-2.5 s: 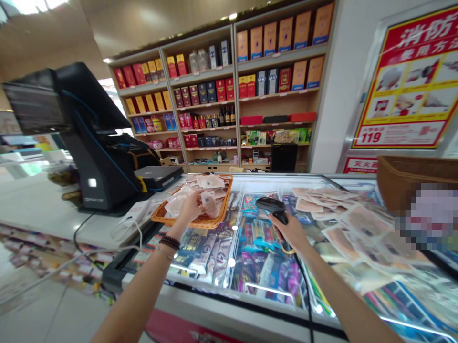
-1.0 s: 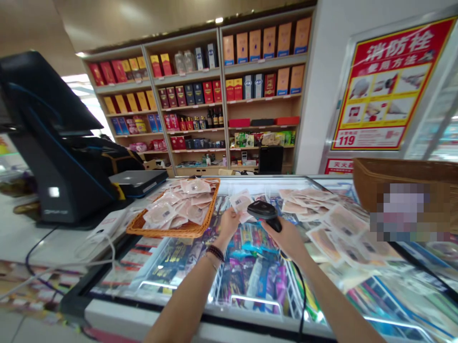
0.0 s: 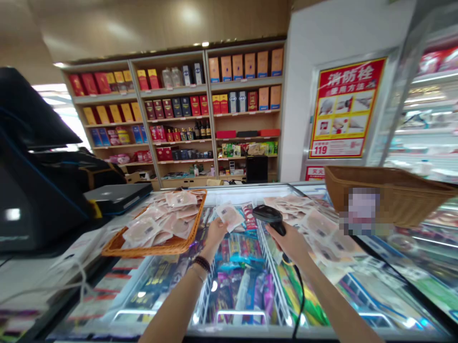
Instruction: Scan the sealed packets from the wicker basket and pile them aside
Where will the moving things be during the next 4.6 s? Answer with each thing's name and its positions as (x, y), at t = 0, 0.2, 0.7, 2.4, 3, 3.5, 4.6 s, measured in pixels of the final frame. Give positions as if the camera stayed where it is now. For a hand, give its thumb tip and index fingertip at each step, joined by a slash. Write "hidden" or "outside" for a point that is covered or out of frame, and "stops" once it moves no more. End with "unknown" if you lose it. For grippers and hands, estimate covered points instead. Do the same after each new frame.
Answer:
black handheld barcode scanner: (269, 216) (302, 215) (369, 227) (243, 218) (242, 218) (241, 221) (356, 221)
clear sealed snack packet: (230, 216) (245, 212) (328, 225) (317, 232) (317, 232) (317, 232) hidden
clear sealed snack packet: hidden hidden hidden (194, 210) (221, 219) (219, 219) (315, 220)
left hand: (232, 220)/(229, 219) (245, 213)/(242, 213) (308, 225)/(312, 217) (195, 206)/(193, 207) (222, 225)/(219, 216) (221, 225)/(217, 215) (310, 222)/(308, 217)
right hand: (266, 225)/(273, 235) (297, 223)/(305, 236) (359, 233)/(366, 247) (238, 225)/(246, 234) (238, 227)/(246, 237) (238, 230)/(247, 243) (346, 228)/(355, 245)

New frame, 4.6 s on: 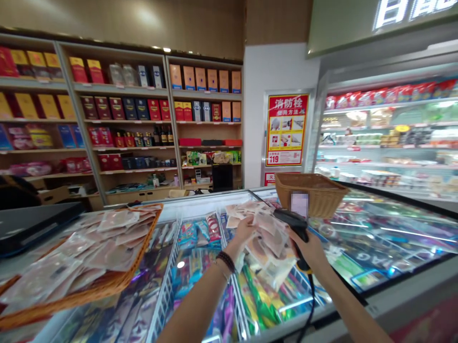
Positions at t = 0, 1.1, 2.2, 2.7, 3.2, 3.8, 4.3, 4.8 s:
black handheld barcode scanner: (292, 221) (200, 230) (205, 230) (209, 228) (207, 231) (212, 228) (263, 219) (266, 221)
clear sealed snack packet: (264, 224) (269, 237) (269, 237) (269, 237) (269, 237) (269, 237) hidden hidden
clear sealed snack packet: hidden hidden hidden (169, 219) (187, 233) (185, 231) (216, 228) (245, 225)
right hand: (285, 228)/(293, 241) (195, 239)/(204, 247) (198, 240)/(207, 248) (203, 238)/(211, 248) (202, 241)/(211, 251) (207, 237)/(215, 246) (256, 225)/(263, 239) (257, 228)/(264, 242)

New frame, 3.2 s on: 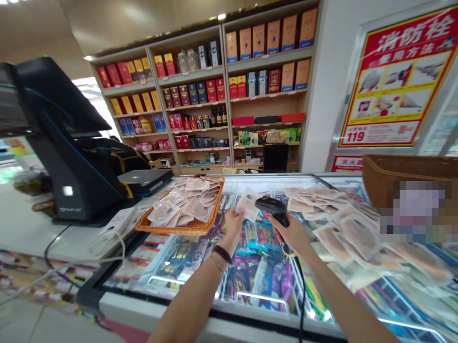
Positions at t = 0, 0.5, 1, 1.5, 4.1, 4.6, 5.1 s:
black handheld barcode scanner: (273, 207) (278, 205) (352, 209) (357, 212) (262, 212) (266, 208) (322, 203)
clear sealed snack packet: (248, 205) (246, 203) (277, 206) (314, 210) hidden hidden hidden
clear sealed snack packet: hidden hidden hidden hidden hidden (233, 202) (279, 194)
right hand: (268, 216)/(276, 227) (273, 213)/(280, 224) (341, 213)/(349, 231) (342, 217)/(348, 235) (259, 220)/(268, 231) (262, 217)/(271, 227) (316, 210)/(324, 226)

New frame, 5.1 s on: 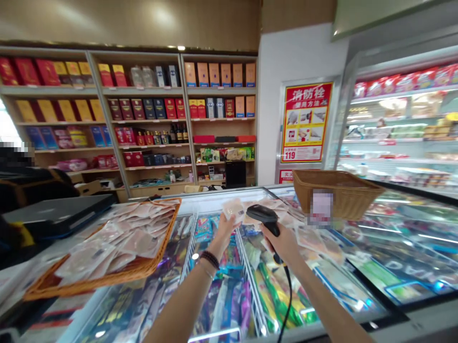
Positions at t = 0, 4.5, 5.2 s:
black handheld barcode scanner: (263, 216) (224, 224) (231, 220)
left hand: (237, 212)/(233, 209) (200, 228)/(196, 221) (201, 227)/(196, 223)
right hand: (259, 223)/(267, 236) (220, 233)/(229, 243) (227, 229)/(234, 239)

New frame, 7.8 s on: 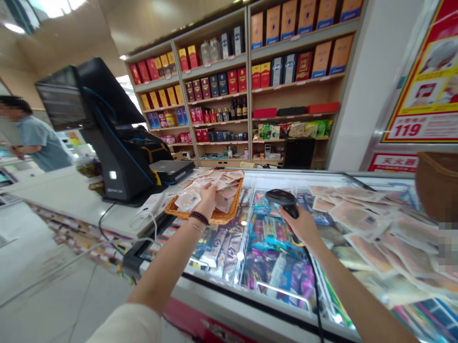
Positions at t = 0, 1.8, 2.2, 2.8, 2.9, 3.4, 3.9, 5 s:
black handheld barcode scanner: (283, 199) (288, 200) (334, 194) outside (451, 218) (300, 194) (284, 199) (284, 202)
clear sealed snack packet: hidden (256, 197) (270, 193) (378, 208) (354, 217) stops
left hand: (218, 186)/(211, 183) (256, 203)/(251, 195) (274, 197)/(267, 192) (353, 211)/(357, 197) (325, 206)/(337, 198) (240, 194)/(240, 187) (217, 184)/(217, 181) unknown
right hand: (277, 208)/(285, 218) (279, 207)/(288, 220) (326, 201)/(333, 216) (448, 230)/outside (426, 224)/(440, 251) (291, 199)/(299, 210) (277, 206)/(285, 217) (277, 210)/(284, 219)

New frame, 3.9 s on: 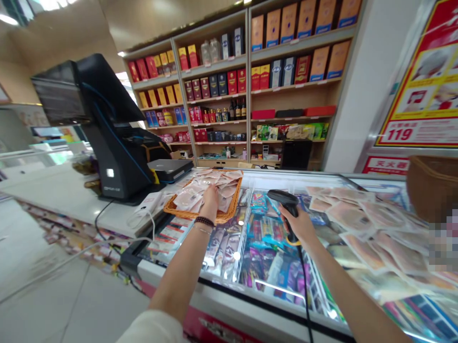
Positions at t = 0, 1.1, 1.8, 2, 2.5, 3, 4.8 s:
black handheld barcode scanner: (283, 199) (283, 201) (300, 205) (298, 206) (296, 206) (366, 207) (277, 200)
clear sealed snack packet: hidden hidden (264, 194) (263, 193) (262, 193) (287, 189) (361, 209)
right hand: (276, 206)/(284, 217) (276, 209)/(283, 218) (294, 210)/(305, 223) (295, 214)/(304, 227) (293, 214)/(302, 227) (357, 214)/(368, 230) (272, 207)/(280, 218)

